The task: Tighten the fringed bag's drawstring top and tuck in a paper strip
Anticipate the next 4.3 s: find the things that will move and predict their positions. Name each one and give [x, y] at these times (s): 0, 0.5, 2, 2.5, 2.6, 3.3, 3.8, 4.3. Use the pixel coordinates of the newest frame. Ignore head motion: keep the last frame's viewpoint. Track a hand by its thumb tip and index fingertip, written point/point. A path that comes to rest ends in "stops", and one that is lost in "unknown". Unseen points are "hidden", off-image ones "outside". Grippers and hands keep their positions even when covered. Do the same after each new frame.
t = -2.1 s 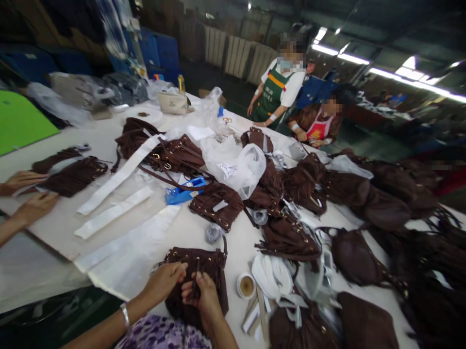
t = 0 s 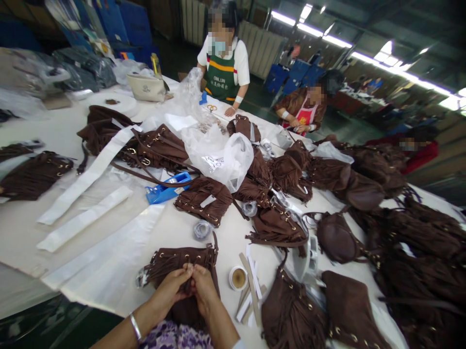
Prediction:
left hand: [193, 270]/[193, 276] [191, 264]/[191, 275] [169, 283]/[169, 282] [173, 272]/[170, 279] [173, 271]/[169, 279] [173, 266]/[178, 266] [179, 266]/[185, 268] [174, 283]/[183, 285]
right hand: [190, 266]/[185, 272] [202, 263]/[198, 258] unknown

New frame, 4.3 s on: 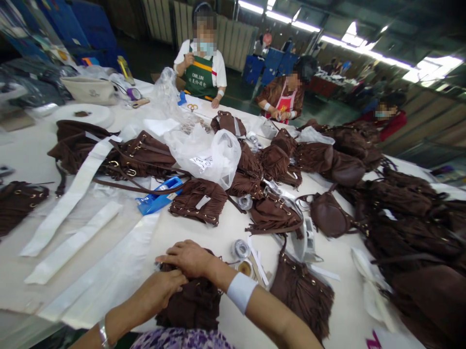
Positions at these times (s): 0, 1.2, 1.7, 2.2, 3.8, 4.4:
brown fringed drawstring bag: [189, 291] [189, 283] [185, 287] stops
left hand: [180, 287]/[190, 287] [186, 262]/[178, 274] [159, 296]/[162, 305] [180, 271]/[175, 279] [158, 298]/[172, 296] [161, 288]/[167, 291]
right hand: [176, 269]/[163, 259] [199, 277]/[195, 276] [188, 304]/[185, 300] [193, 301]/[192, 303] [175, 262]/[174, 259] [177, 257]/[176, 253]

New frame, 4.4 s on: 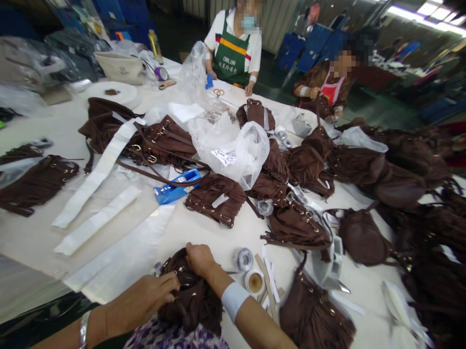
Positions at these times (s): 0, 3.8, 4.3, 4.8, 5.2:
brown fringed drawstring bag: [191, 291] hidden hidden hidden [195, 261]
small white paper sheet: hidden hidden hidden [233, 234] [211, 301]
right hand: [188, 257]/[188, 251] [245, 186]/[244, 184] [252, 167]/[251, 173] [249, 238]/[248, 237] [230, 294]/[227, 293]

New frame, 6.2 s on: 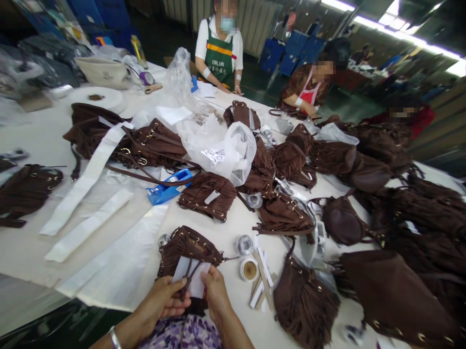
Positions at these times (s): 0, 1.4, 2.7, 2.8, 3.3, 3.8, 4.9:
left hand: [190, 275]/[185, 283] [193, 276]/[188, 273] [191, 273]/[187, 278] [193, 274]/[187, 280] [192, 281]/[192, 274] [188, 276]/[188, 275] [181, 291]/[189, 288]
right hand: [201, 273]/[199, 268] [198, 273]/[201, 271] [201, 267]/[196, 277] [196, 269]/[197, 276] [189, 270]/[199, 272] [192, 271]/[194, 276] [190, 275]/[190, 275]

